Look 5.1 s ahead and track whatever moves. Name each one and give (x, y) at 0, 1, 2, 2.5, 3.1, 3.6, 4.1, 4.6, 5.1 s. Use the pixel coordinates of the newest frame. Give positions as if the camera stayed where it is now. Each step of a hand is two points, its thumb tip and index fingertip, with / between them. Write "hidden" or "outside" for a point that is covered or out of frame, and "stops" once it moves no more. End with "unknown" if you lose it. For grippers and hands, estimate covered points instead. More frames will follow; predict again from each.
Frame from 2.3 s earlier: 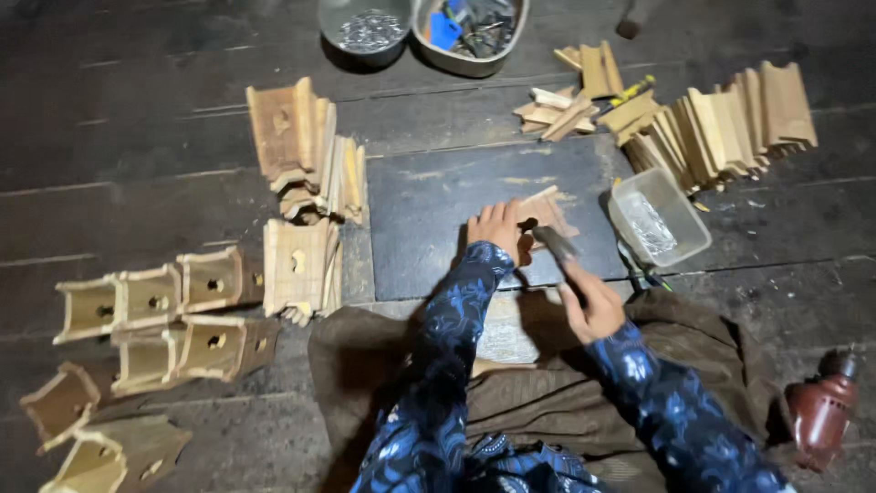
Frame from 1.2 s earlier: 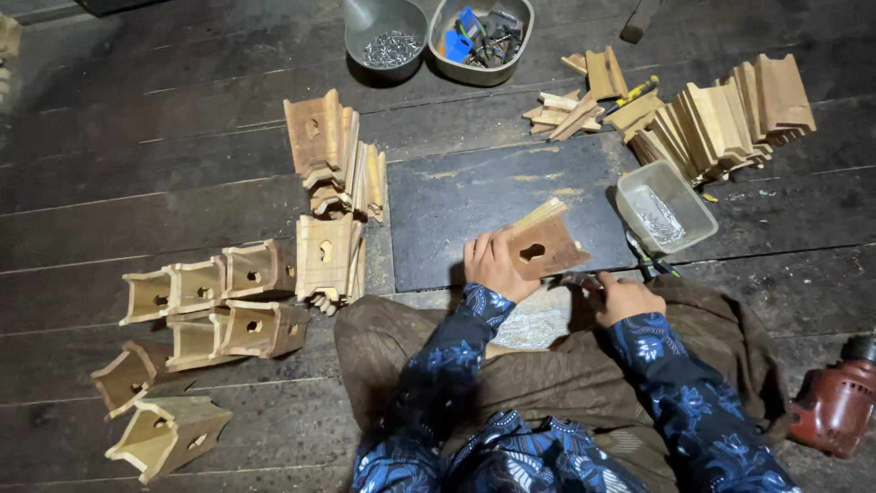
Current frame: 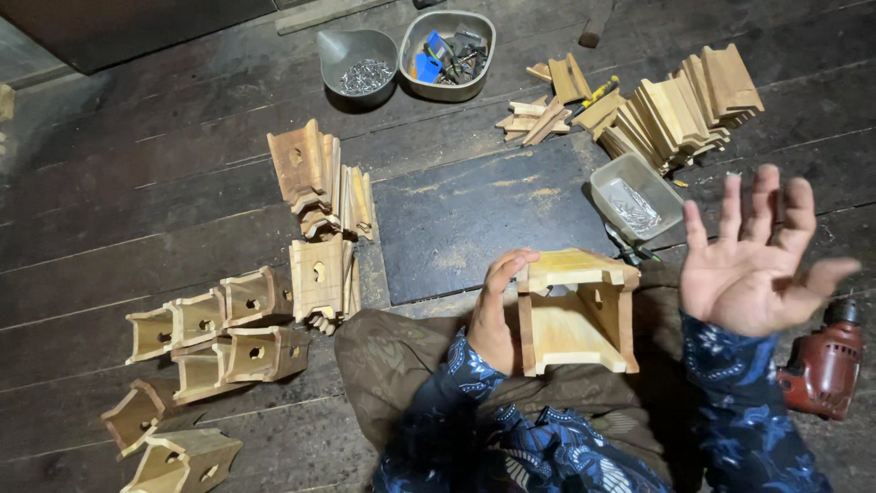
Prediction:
assembled four-sided wooden box: (576, 311) (546, 292) (262, 431) (255, 415) stops
wooden panel with keyhole cutout: (297, 160) (297, 160) (297, 160) (297, 160) (297, 155) (286, 135) (434, 227) (468, 273) (502, 296)
wooden panel with keyhole cutout: hidden hidden hidden hidden hidden hidden (421, 234) (451, 274) (488, 299)
left hand: (557, 314)/(522, 261) (510, 306)/(487, 242) (238, 442)/(223, 441) (230, 371)/(203, 381) (330, 169)/(288, 158) (315, 153)/(274, 142) (469, 242)/(402, 184) (495, 338)/(444, 218) (537, 361)/(485, 231)
right hand: (849, 276)/(800, 183) (540, 345)/(591, 249) (483, 351)/(476, 338) unknown

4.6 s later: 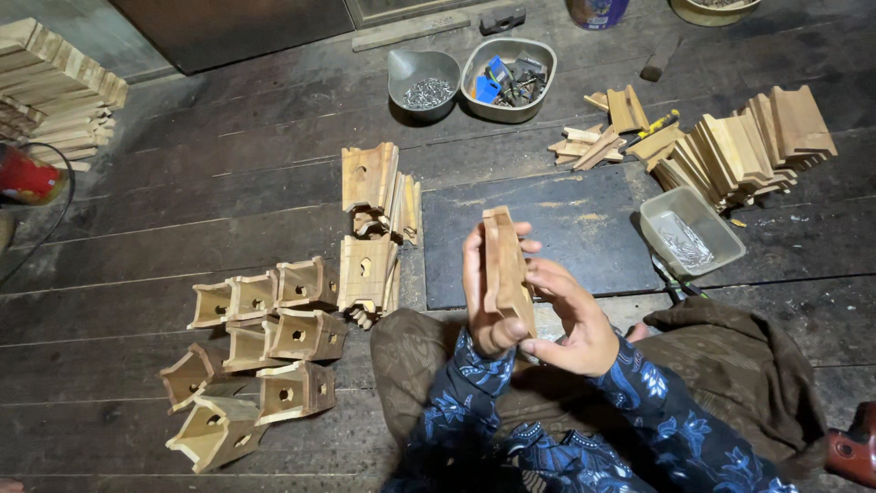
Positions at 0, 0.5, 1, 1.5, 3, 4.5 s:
wooden panel with keyhole cutout: (509, 271) (540, 295) (528, 235) (494, 206) stops
wooden panel with keyhole cutout: (493, 271) (525, 298) (516, 240) hidden hidden hidden
plain notched wooden panel: (802, 122) (802, 122) (802, 122) (804, 97) (664, 176) (621, 177)
left hand: (529, 332)/(492, 220) (568, 358)/(530, 233) (557, 268)/(511, 219) (517, 223)/(485, 191) (627, 145)/(616, 147) (590, 191)/(565, 180)
right hand: (521, 346)/(529, 272) (543, 354)/(552, 287) (573, 284)/(587, 234) (788, 119)/(829, 96) (645, 208)/(642, 187) (629, 201)/(640, 186)

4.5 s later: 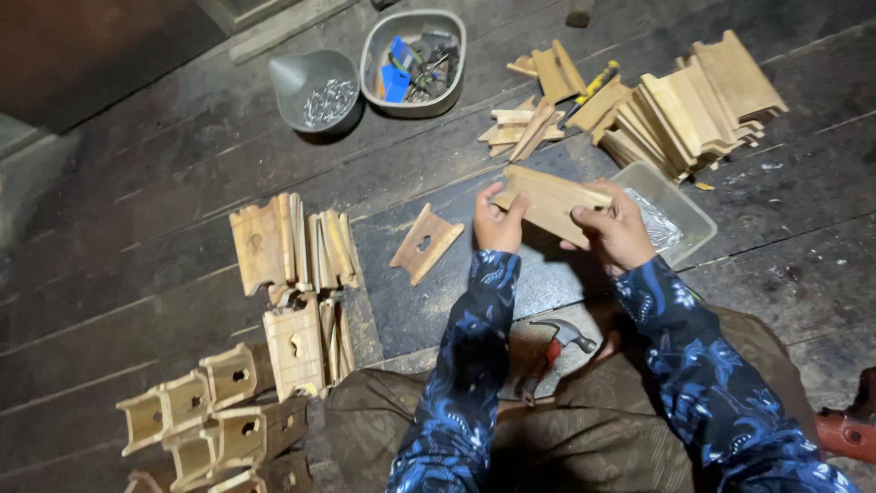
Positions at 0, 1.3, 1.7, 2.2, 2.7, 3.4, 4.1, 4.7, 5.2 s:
wooden panel with keyhole cutout: (426, 242) (409, 286) (419, 352) (425, 387) (449, 309) (502, 264) (496, 270) (491, 257) (491, 253)
plain notched wooden panel: (550, 203) (539, 227) (550, 259) (542, 270) (501, 304) (524, 301) (509, 307) (501, 289) (502, 285)
plain notched wooden panel: (558, 219) (566, 182) (572, 206) stops
left hand: (528, 197)/(499, 185) (434, 301)/(412, 297) (435, 376)/(427, 364) (449, 418)/(426, 404) (469, 336)/(448, 323) (509, 294)/(496, 269) (492, 301)/(470, 274) (479, 288)/(461, 283) (475, 285)/(461, 282)
right hand: (571, 210)/(582, 186) (566, 227)/(568, 213) (566, 270)/(550, 248) (555, 266)/(547, 243) (523, 287)/(514, 275) (533, 283)/(533, 259) (530, 282)/(534, 268) (531, 271)/(531, 261) (532, 266)/(536, 258)

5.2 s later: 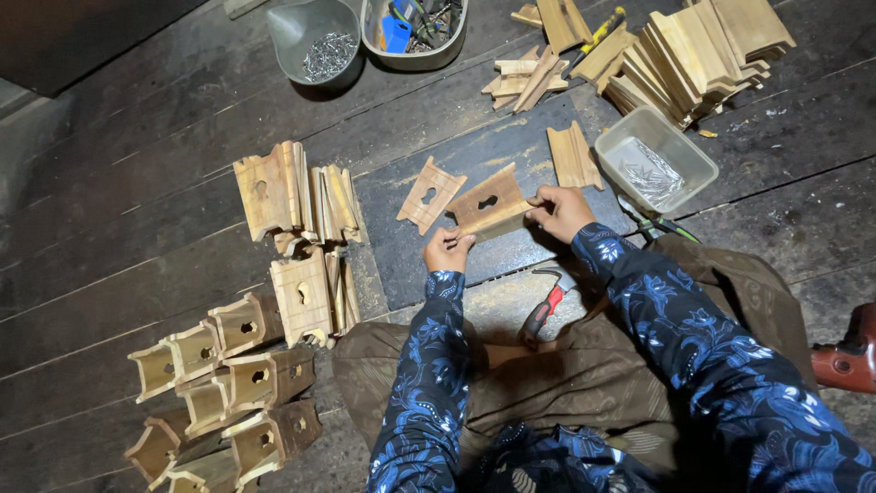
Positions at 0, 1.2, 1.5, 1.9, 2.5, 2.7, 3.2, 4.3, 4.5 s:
left hand: (473, 237)/(459, 234) (501, 225)/(494, 222) (503, 228)/(495, 228) stops
right hand: (529, 215)/(533, 207) (528, 214)/(529, 207) (620, 156)/(621, 143) (641, 179)/(639, 175) (650, 157)/(650, 151) (652, 154)/(650, 146) (552, 186)/(531, 184) (525, 223)/(510, 204) (522, 224)/(510, 208)

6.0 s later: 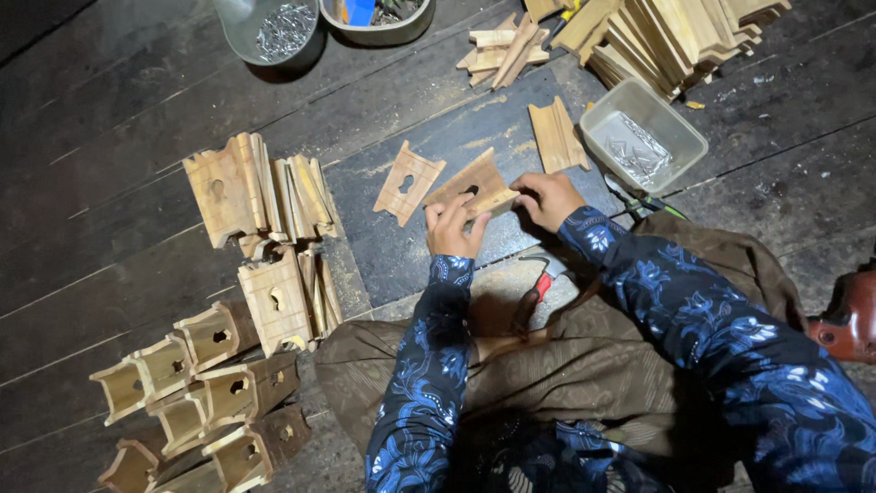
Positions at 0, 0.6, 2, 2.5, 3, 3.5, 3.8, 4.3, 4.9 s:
claw hammer with red and black handle: (538, 290) (538, 290) (513, 226) (515, 215) (525, 212) (526, 218) (531, 221) (519, 222) (553, 242)
left hand: (488, 214)/(474, 215) (486, 215)/(471, 217) (485, 220)/(467, 220) (481, 219)/(467, 221) (482, 217)/(468, 220) (482, 221)/(471, 221) (480, 218)/(469, 215) (482, 215)/(470, 216) (449, 223)/(434, 211)
right hand: (516, 197)/(510, 187) (515, 200)/(511, 192) (525, 249)/(518, 214) (529, 237)/(519, 207) (524, 238)/(521, 209) (533, 241)/(529, 226) (526, 242)/(522, 217) (528, 241)/(522, 216) (586, 236)/(598, 219)

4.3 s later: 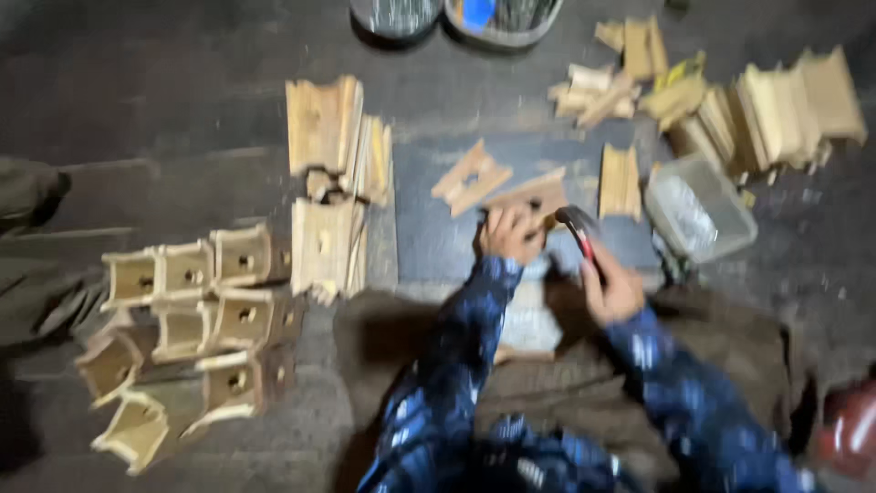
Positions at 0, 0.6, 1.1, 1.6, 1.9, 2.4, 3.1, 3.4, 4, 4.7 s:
claw hammer with red and black handle: (583, 244) (594, 275) (592, 284) (592, 284) (592, 284) (592, 284) hidden hidden hidden (579, 265)
left hand: (538, 230)/(527, 228) (503, 229)/(492, 214) (505, 237)/(494, 239) (517, 240)/(503, 242) (517, 240)/(506, 241) (519, 242)/(509, 239) (521, 246)/(514, 239) (523, 245)/(515, 238) (520, 241)/(511, 243) (524, 241)/(512, 233)
right hand: (587, 263)/(588, 240) (629, 277)/(642, 266) (685, 220)/(689, 209) (698, 203)/(703, 197) (700, 206)/(697, 199) (704, 201)/(699, 193) (539, 233)/(525, 228) (535, 234)/(528, 215) (520, 235)/(517, 233) (562, 279)/(580, 239)

